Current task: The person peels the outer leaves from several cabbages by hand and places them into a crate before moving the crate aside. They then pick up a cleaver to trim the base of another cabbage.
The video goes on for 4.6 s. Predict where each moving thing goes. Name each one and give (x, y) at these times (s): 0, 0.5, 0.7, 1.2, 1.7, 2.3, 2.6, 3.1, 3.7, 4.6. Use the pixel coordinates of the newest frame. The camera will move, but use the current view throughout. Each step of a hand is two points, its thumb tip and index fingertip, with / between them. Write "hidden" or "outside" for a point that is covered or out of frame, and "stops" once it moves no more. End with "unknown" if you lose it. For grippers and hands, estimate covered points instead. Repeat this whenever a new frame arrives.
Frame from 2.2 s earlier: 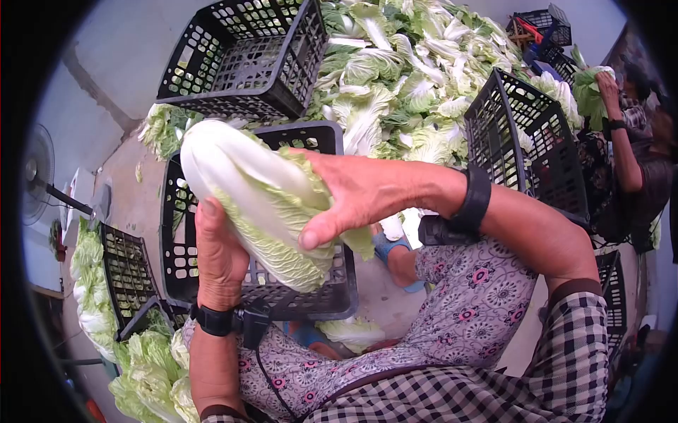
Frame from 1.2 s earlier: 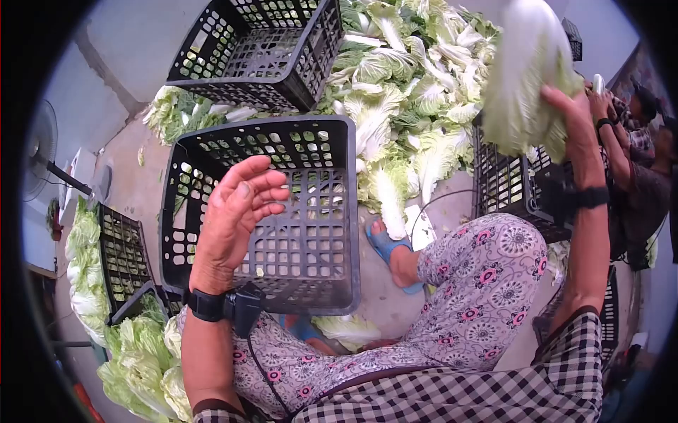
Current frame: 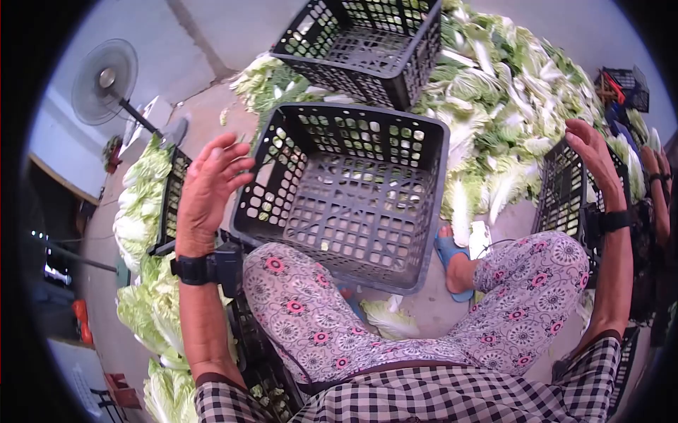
empty black plastic crate: (341, 199) (341, 199) (341, 199) (346, 199) (343, 192) (313, 139) (333, 139) (419, 97) (607, 247) hidden
left hand: (216, 150)/(233, 136) (222, 236)/(233, 228) (237, 259)/(246, 254) (260, 229)/(274, 234) (260, 248)/(261, 234) (188, 220)/(194, 197) (181, 212)/(192, 191) (194, 171)/(202, 142) (307, 120)/(341, 78) (666, 178)/(655, 126)
right hand: (570, 134)/(568, 123) (537, 107)/(533, 92) (505, 141)/(502, 135) (427, 158)/(430, 162) (435, 165)/(432, 154) (462, 129)/(452, 105) (489, 118)/(477, 101) (588, 171)/(592, 112) unknown

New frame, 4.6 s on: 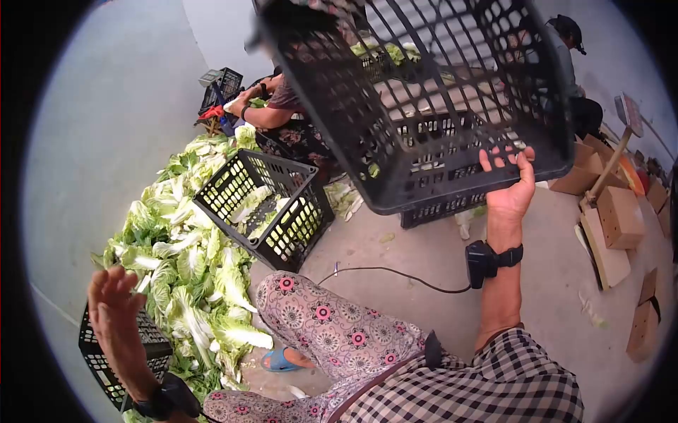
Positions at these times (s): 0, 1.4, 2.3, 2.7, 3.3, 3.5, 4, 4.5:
empty black plastic crate: (424, 95) (464, 107) (441, 123) stops
pale cabbage leaf with white rib: hidden hidden (243, 333) (243, 333) (243, 333) (233, 328) (183, 258) (197, 262)
left hand: (101, 307)/(103, 267) (141, 314)/(145, 302) outside/(139, 419) outside outside outside outside unknown
right hand: (519, 153)/(525, 148) (499, 96)/(505, 111) (314, 261)/(312, 259) (309, 295)/(311, 293) (273, 330)/(277, 328) (260, 329)/(264, 331) (199, 268)/(203, 261) (263, 287)/(267, 283)

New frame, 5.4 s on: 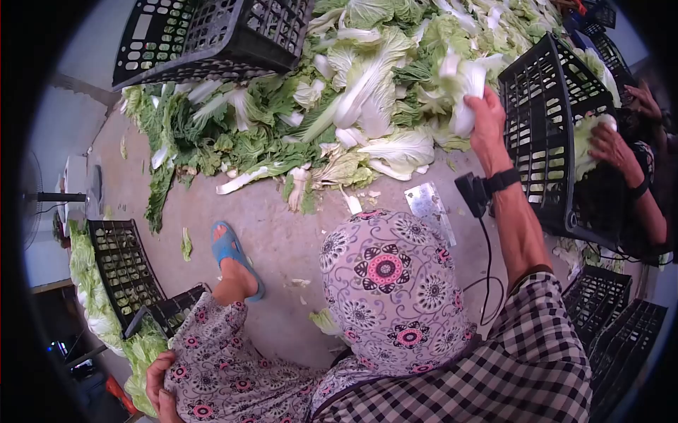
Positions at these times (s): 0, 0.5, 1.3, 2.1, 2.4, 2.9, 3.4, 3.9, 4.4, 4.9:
cleaver with green handle: (430, 211) (430, 211) (430, 211) hidden hidden (451, 199) (466, 221) (469, 237) (474, 248) (469, 239)
broad pale cabbage leaf: (462, 90) (433, 54) stops
curved white cabbage leaf: (399, 152) (399, 152) (459, 95) hidden hidden hidden hidden hidden hidden hidden
left hand: (164, 391)/(168, 359) (168, 401)/(169, 367) (170, 405)/(174, 370) (172, 411)/(175, 376) (173, 413)/(177, 378) (169, 408)/(176, 374) (170, 411)/(178, 378) (168, 405)/(171, 373) stops
right hand: (467, 95)/(473, 82) (417, 141)/(424, 117) (478, 99)/(470, 65) (442, 278)/(441, 268) (431, 284)/(431, 273) (441, 266)/(446, 261) (451, 268)/(447, 274) (458, 286)/(453, 293) (456, 301)/(458, 300) (452, 294)/(457, 290)

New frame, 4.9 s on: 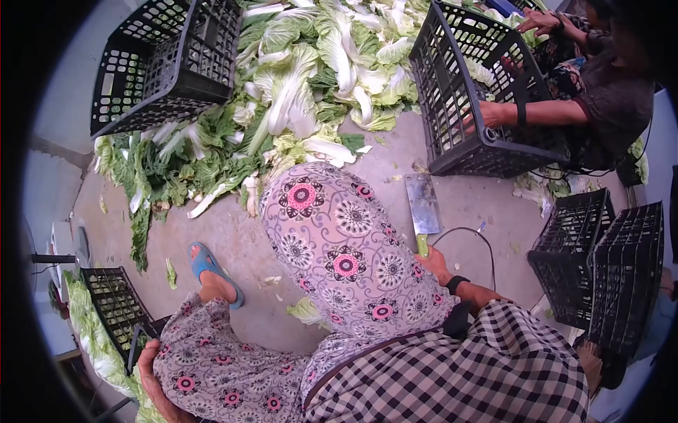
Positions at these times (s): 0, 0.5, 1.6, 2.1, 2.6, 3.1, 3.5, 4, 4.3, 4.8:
cleaver with green handle: (423, 206) (419, 188) (365, 132) (417, 169) (417, 169) (415, 152) (415, 157) (415, 154) (414, 151) (406, 148)
left hand: (144, 374)/(149, 348) (143, 375)/(151, 348) (143, 376)/(152, 351) (148, 365)/(154, 344) (147, 364)/(154, 344) (150, 369)/(156, 347) (147, 362)/(154, 342) (149, 364)/(155, 345) (150, 365)/(156, 344) (146, 359)/(153, 341)
right hand: (415, 255)/(421, 252) (413, 234)/(420, 232) (368, 188)/(379, 184) (398, 208)/(401, 214) (395, 210)/(400, 212) (391, 185)/(394, 189) (402, 202)/(410, 194) (396, 201)/(408, 188) (398, 194)/(414, 181) (409, 192)/(408, 191)

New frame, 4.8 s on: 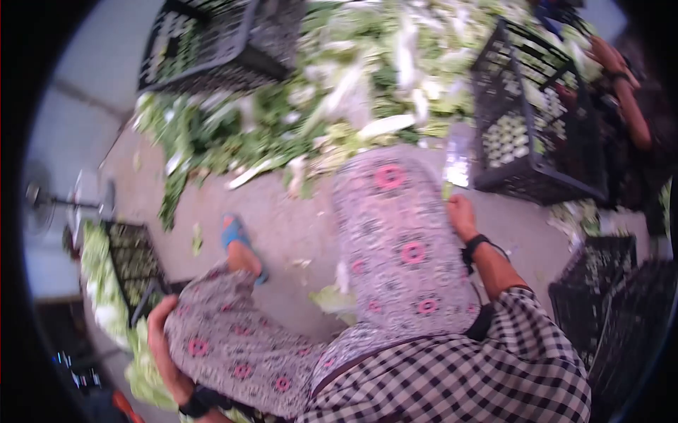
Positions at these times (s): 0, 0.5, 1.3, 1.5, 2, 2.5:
black crate full of cabbages: hidden (163, 371) (176, 374) (172, 367) (173, 362) (156, 343)
left hand: (159, 319)/(170, 302) (216, 376)/(198, 366) (234, 387)/(208, 380) (233, 380)/(202, 374) (234, 387)/(212, 381) (203, 324)/(187, 311)
right hand: (450, 202)/(450, 201) (402, 164)/(396, 163) (401, 139)/(394, 137) (427, 139)/(420, 134) (401, 122)/(399, 119) (384, 103)/(382, 100)

